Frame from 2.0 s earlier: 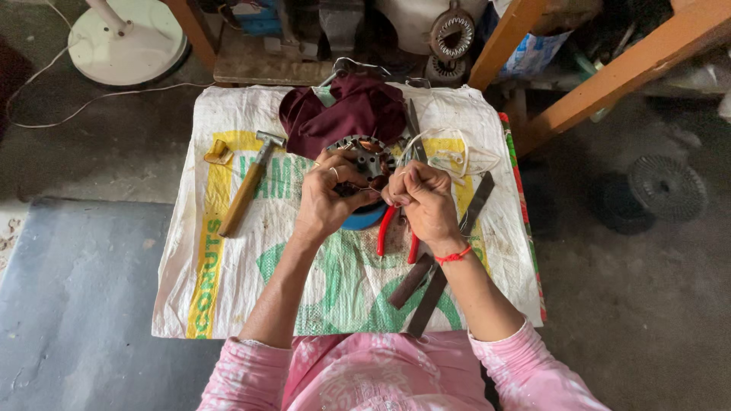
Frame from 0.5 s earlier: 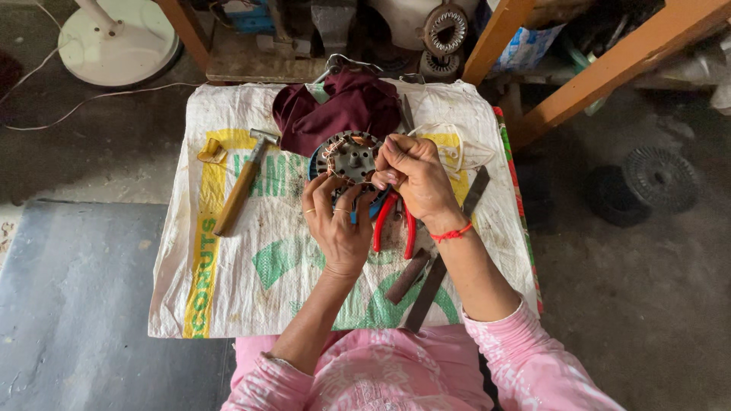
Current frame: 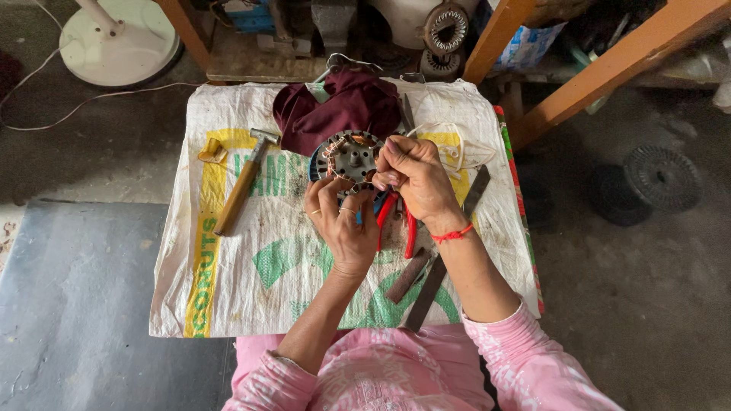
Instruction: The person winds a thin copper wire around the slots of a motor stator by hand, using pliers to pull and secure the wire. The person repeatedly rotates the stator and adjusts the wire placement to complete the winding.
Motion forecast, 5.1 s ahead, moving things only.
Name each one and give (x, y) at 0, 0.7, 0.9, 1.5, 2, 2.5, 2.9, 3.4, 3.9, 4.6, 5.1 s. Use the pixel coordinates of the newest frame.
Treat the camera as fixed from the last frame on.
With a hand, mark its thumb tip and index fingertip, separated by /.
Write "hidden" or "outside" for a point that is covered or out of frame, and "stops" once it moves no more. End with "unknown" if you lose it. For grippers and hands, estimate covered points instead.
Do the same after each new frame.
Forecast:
thin white binding string: (371, 183) (373, 182) (374, 181) (371, 182) (360, 183) (349, 185) (347, 194) (359, 189) (351, 193) (340, 224) (402, 207)
left hand: (370, 197)/(366, 193) (390, 214)/(331, 173) (392, 203)/(298, 162) (348, 212)/(329, 173) (358, 208)/(332, 172) (364, 194)/(361, 179) (358, 190)/(356, 177) (364, 202)/(358, 182) (360, 186)/(358, 174) (364, 188)/(354, 183) (367, 187)/(356, 185)
right hand: (392, 142)/(384, 165) (395, 141)/(388, 164) (392, 144)/(386, 166) (388, 146)/(381, 168) (375, 140)/(372, 162) (346, 141)/(351, 169) (354, 190)/(356, 214) (388, 143)/(387, 170) (357, 188)/(351, 211) (319, 276)/(331, 266) (439, 237)/(438, 225)

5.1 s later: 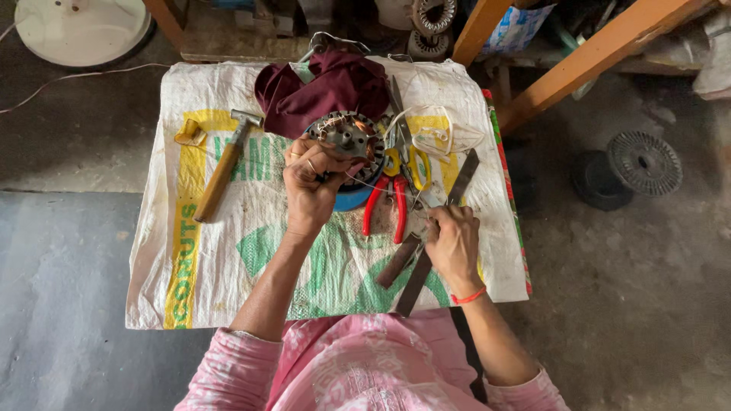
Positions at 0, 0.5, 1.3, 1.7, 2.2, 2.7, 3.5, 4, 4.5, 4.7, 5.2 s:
thin white binding string: (394, 192) (407, 196) (406, 201) (433, 183) (502, 150) (535, 195) (383, 183) (383, 187) (372, 183) (366, 190) (359, 189)
right hand: (432, 222)/(430, 210) (434, 217)/(431, 212) (448, 215)/(444, 210) (476, 192)/(479, 185) (666, 129)/(659, 138) outside (390, 191)/(392, 194) (400, 194)/(401, 198) (382, 192)/(382, 192) (368, 192)/(370, 192) (363, 190)/(368, 190)

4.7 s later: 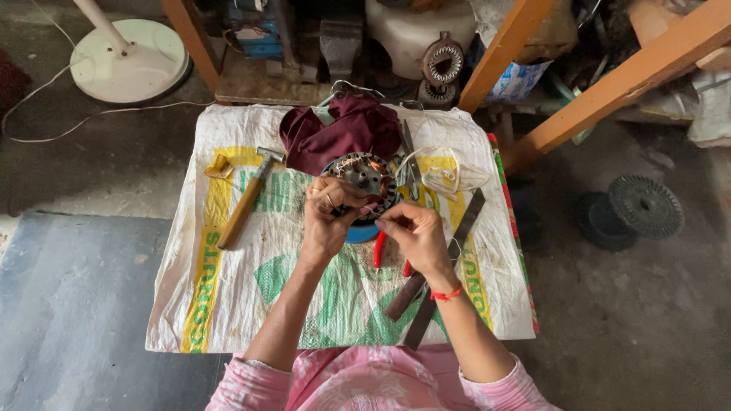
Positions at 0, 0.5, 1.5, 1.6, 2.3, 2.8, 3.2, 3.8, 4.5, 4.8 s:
thin white binding string: (378, 221) (372, 221) (372, 219) (371, 220) (385, 221) (436, 195) (481, 214) (369, 218) stops
right hand: (380, 223)/(382, 223) (376, 221)/(380, 221) (384, 216)/(368, 188) (384, 215)/(369, 188) (391, 196)/(387, 169) (500, 157)/(505, 147) (600, 151)/(600, 160) (369, 218)/(372, 194) (377, 205)/(378, 201) (376, 198)/(380, 198)

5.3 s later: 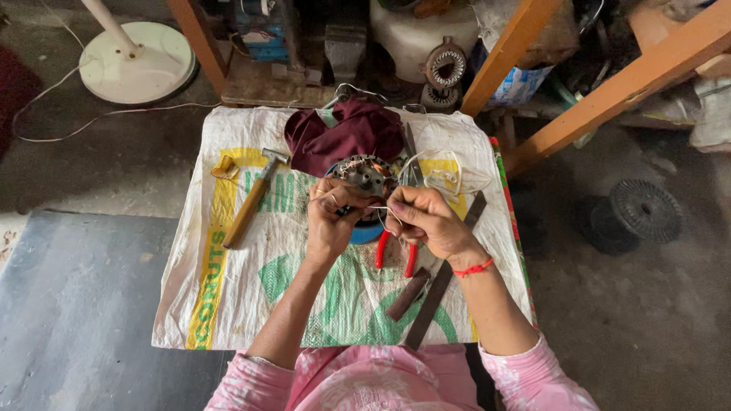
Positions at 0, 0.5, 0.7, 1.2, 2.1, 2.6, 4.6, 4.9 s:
thin white binding string: (386, 210) (409, 216) (402, 215) (382, 217) (374, 211) (377, 212) (522, 268) (399, 207)
right hand: (395, 205)/(394, 218) (436, 228)/(437, 210) (433, 217)/(432, 211) (397, 208)/(398, 211) (376, 219)/(379, 211) (384, 221)/(384, 223) outside/(668, 253) (414, 224)/(428, 207)

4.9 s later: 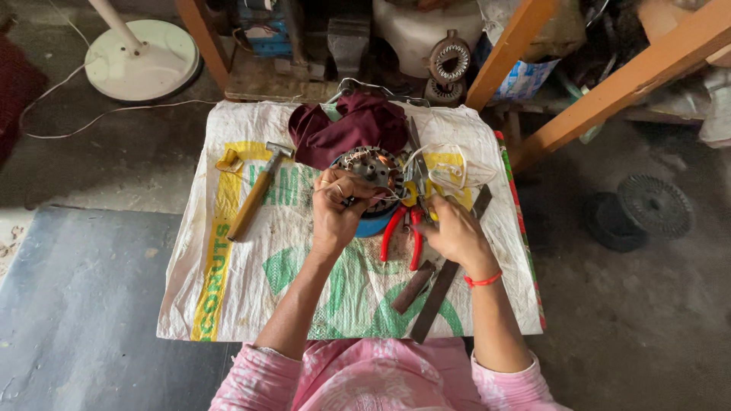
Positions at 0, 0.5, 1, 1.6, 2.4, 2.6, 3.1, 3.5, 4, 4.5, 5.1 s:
thin white binding string: (400, 201) (391, 199) (381, 187) (377, 192) (387, 180) (383, 176) (374, 183) (381, 201) (390, 182) (388, 187) (343, 233)
right hand: (415, 218)/(429, 201) (398, 207)/(402, 204) (383, 159)/(378, 177) (376, 156)/(382, 179) (396, 123)/(397, 148) (386, 110)/(389, 136) (367, 143)/(378, 168) (365, 221)/(368, 229) (401, 124)/(404, 149) (389, 138)/(390, 166) (315, 279)/(320, 270)

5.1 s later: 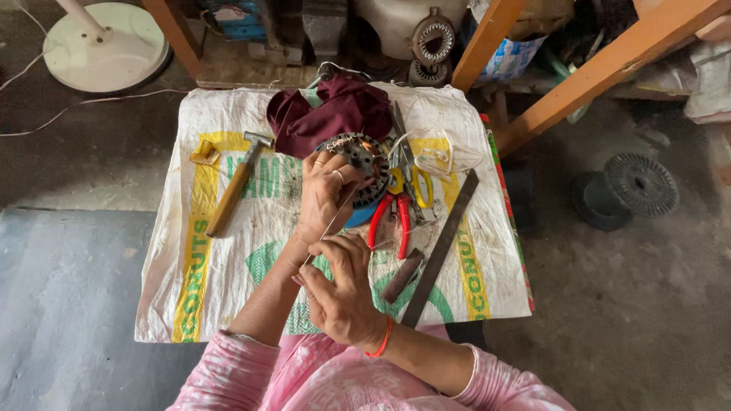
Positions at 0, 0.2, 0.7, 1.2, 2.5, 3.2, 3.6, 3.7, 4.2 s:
thin white binding string: (329, 226) (334, 220) (419, 265) (418, 216) (382, 203) (376, 195) (373, 188) stops
right hand: (301, 276)/(306, 266) (309, 283)/(318, 271) (410, 230)/(421, 225) (428, 214)/(426, 205) (395, 208)/(401, 216) (387, 199)/(395, 213) (376, 191)/(383, 201) (374, 191)/(381, 200) (372, 190)/(385, 194)

